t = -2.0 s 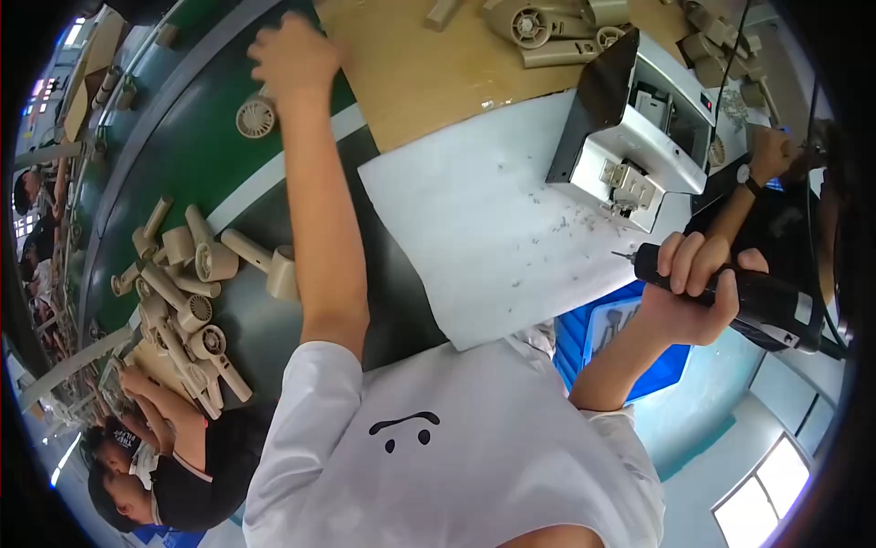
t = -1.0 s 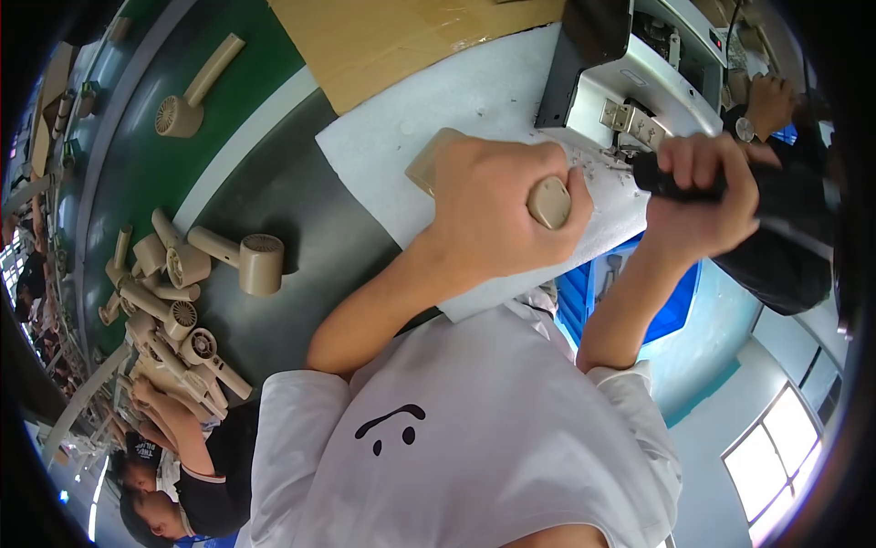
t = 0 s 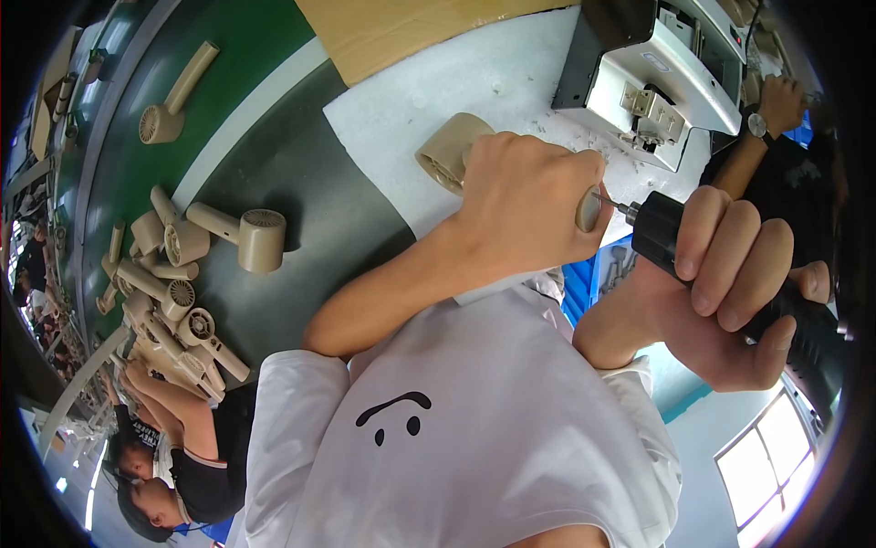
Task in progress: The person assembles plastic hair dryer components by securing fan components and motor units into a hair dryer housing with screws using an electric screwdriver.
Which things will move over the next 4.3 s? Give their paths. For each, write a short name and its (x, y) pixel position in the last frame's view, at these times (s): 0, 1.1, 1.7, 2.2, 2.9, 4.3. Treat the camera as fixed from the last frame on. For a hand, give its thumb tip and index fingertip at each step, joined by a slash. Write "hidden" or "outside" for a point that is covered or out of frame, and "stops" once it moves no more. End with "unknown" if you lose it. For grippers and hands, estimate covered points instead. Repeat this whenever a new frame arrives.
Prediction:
black electric screwdriver: (732, 274) (752, 231) (722, 214) (760, 210) (771, 262) (762, 273)
beige hair dryer housing: (500, 171) (491, 154) (493, 148) (293, 35) (121, 182) (121, 182)
left hand: (584, 201)/(580, 197) (578, 160)/(552, 175) (569, 171)/(563, 172) outside unknown
right hand: (775, 358)/(810, 299) (806, 280)/(816, 230) (780, 275)/(797, 203) (792, 229)/(801, 193) (760, 256)/(779, 203) (746, 271)/(770, 205)

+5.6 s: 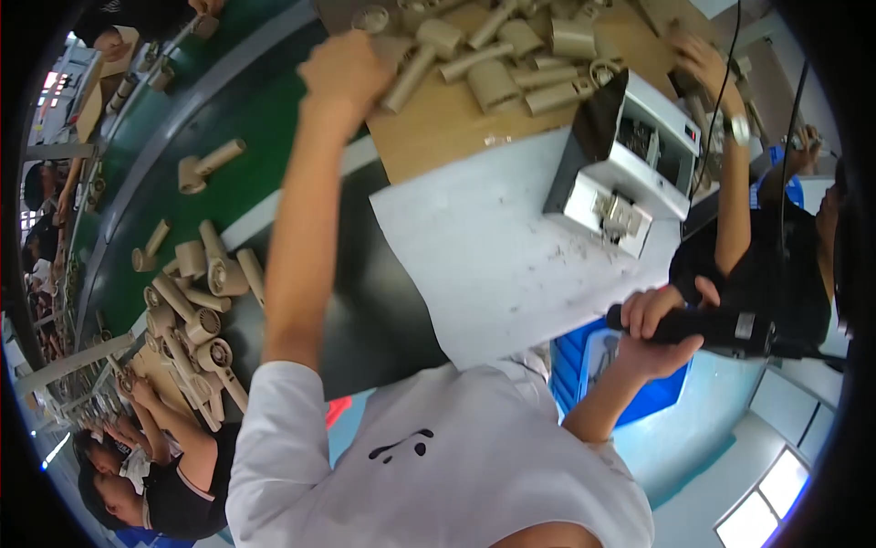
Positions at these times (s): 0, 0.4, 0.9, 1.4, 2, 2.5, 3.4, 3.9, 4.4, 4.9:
black electric screwdriver: (695, 326) (717, 329) (708, 234) (697, 248) (651, 319) (640, 307) (686, 224) (681, 311) (657, 311) (680, 298)
beige hair dryer housing: (372, 66) (349, 61) (442, 198) (481, 246) (488, 256) (489, 257) (487, 258) (492, 256) (492, 257) (376, 157)
left hand: (388, 68)/(372, 66) (356, 86)/(324, 80) (500, 187)/(475, 203) (543, 246)/(520, 260) (547, 281)/(540, 281) (551, 283)/(548, 280) (551, 272)/(534, 276) (551, 262)/(528, 277) (551, 273)/(541, 279) (418, 135)/(404, 139)
right hand: (704, 353)/(705, 283) (740, 370)/(748, 274) (722, 258)/(711, 183) (741, 276)/(707, 203) (709, 431)/(725, 302) (702, 424)/(712, 292) (733, 237)/(692, 178) (746, 391)/(744, 284) (713, 402)/(717, 288) (731, 381)/(735, 274)

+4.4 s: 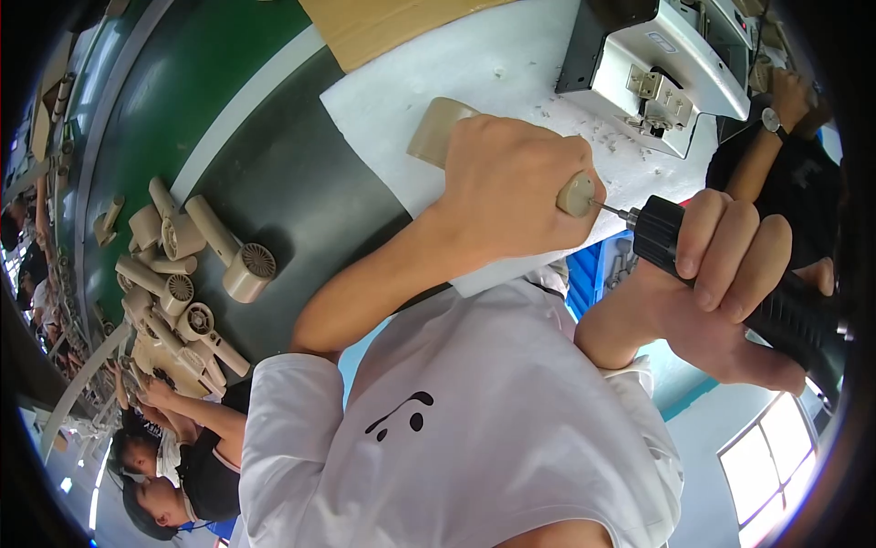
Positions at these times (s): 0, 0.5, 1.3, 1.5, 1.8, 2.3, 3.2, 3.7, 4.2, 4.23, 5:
black electric screwdriver: (739, 277) (763, 261) (766, 132) (759, 145) (774, 287) (746, 326) (762, 151) (758, 195) (741, 324) (737, 321) (782, 270)
beige hair dryer housing: (490, 156) (294, 44) (103, 217) stops
beige hair dryer housing: outside outside outside (253, 31) (485, 179) (484, 186) (477, 169) (483, 177) (486, 181) (485, 181) (170, 76)
left hand: (575, 181)/(565, 191) (363, 5)/(345, 15) outside outside (570, 185)/(534, 197) (570, 200)/(539, 208) (562, 182)/(521, 190) (565, 184)/(532, 192) (560, 188)/(534, 197) (560, 189)/(533, 197) (213, 13)/(191, 19)
right hand: (773, 419)/(827, 291) (791, 386)/(834, 264) (813, 181)/(772, 81) (812, 196)/(765, 101) unknown

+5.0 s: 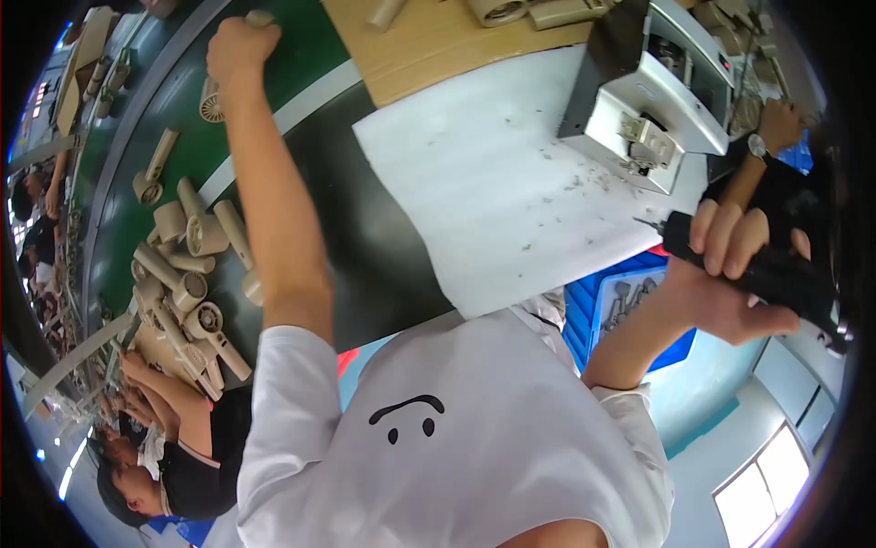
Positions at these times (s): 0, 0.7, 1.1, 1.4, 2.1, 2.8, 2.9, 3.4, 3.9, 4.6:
black electric screwdriver: (753, 267) (743, 202) (737, 186) (736, 178) (728, 274) (699, 233) (713, 236) (731, 163) (734, 255) (708, 269)
beige hair dryer housing: (230, 71) (264, 67) stops
beige hair dryer housing: (386, 12) (350, 22) (477, 160) (478, 168) (487, 188) (495, 188) stops
left hand: (278, 23)/(257, 24) outside (554, 156)/(516, 168) (557, 168)/(522, 181) (570, 198)/(543, 210) (569, 211)/(558, 208) (571, 207)/(557, 209) (573, 209)/(553, 209) (572, 195)/(550, 204) (565, 212)/(556, 213)
right hand: (789, 351)/(800, 242) (780, 283)/(777, 171) (789, 254)/(762, 150) (784, 255)/(737, 158) (787, 377)/(804, 237) (764, 387)/(771, 204) (787, 365)/(779, 216) (787, 208)/(752, 119) (804, 346)/(802, 223) (756, 400)/(787, 243)

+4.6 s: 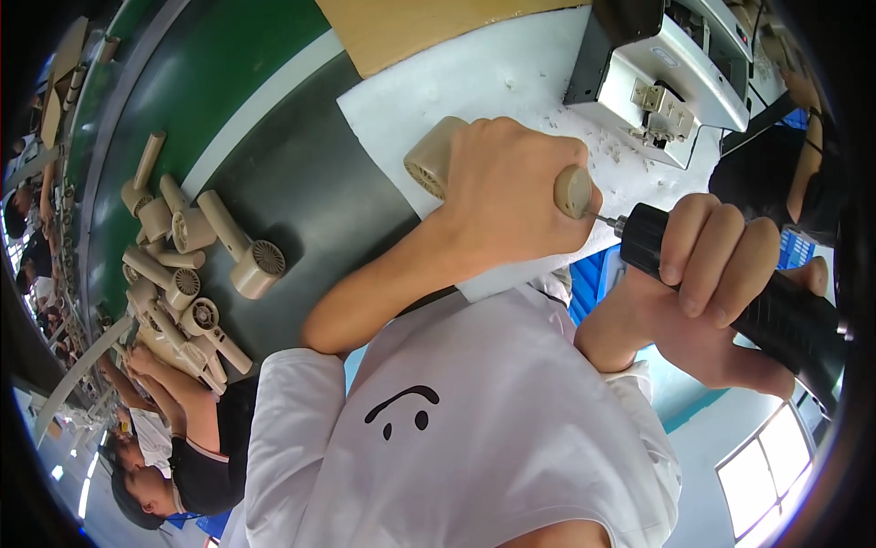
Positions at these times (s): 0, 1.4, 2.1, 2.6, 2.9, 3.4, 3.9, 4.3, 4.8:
black electric screwdriver: (732, 285) (791, 253) (771, 169) (764, 269) (746, 306) (745, 294) (737, 292) (778, 209) (751, 128)
beige hair dryer housing: (489, 170) (151, 79) stops
beige hair dryer housing: hidden (442, 138) (458, 148) (482, 180) (481, 183) (483, 184) (484, 184) (483, 180) (478, 174)
left hand: (565, 192)/(556, 194) (566, 140)/(513, 139) (546, 155)/(506, 170) (563, 190)/(532, 207) (564, 212)/(553, 200) (561, 211)/(545, 205) (563, 214)/(552, 206) (562, 194)/(542, 197) (557, 183)/(529, 192)
right hand: (762, 432)/(825, 282) (803, 324)/(817, 211) (799, 224)/(779, 123) (799, 363)/(824, 242) (775, 433)/(829, 313) (777, 434)/(830, 295) (768, 438)/(825, 303) (825, 323)/(829, 200) (802, 165)/(753, 85)

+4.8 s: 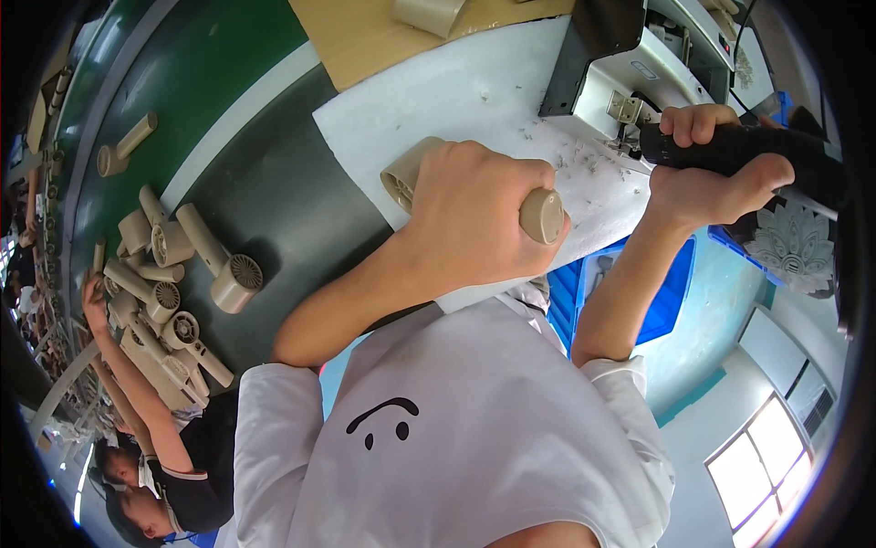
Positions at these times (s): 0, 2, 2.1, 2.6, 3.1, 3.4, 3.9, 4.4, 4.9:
black electric screwdriver: (742, 155) (754, 209) (749, 195) (738, 298) (710, 337) (707, 334) (744, 182) (729, 264) (707, 301)
beige hair dryer housing: (465, 192) (205, 19) stops
beige hair dryer housing: (431, 11) (433, 6) (431, 22) (488, 213) (485, 212) (489, 213) (483, 206) (482, 197) (478, 195)
left hand: (545, 203)/(517, 214) outside outside (560, 227)/(523, 235) (551, 250)/(533, 235) (556, 246)/(534, 238) (558, 231)/(522, 228) (544, 205)/(515, 214) (536, 221)/(520, 216)
right hand: (790, 196)/(748, 111) (775, 281)/(781, 171) (780, 252)/(767, 150) (769, 396)/(807, 299) (735, 463)/(792, 369) (729, 463)/(791, 373) (793, 244)/(777, 144) (786, 357)/(795, 256) (750, 424)/(786, 307)

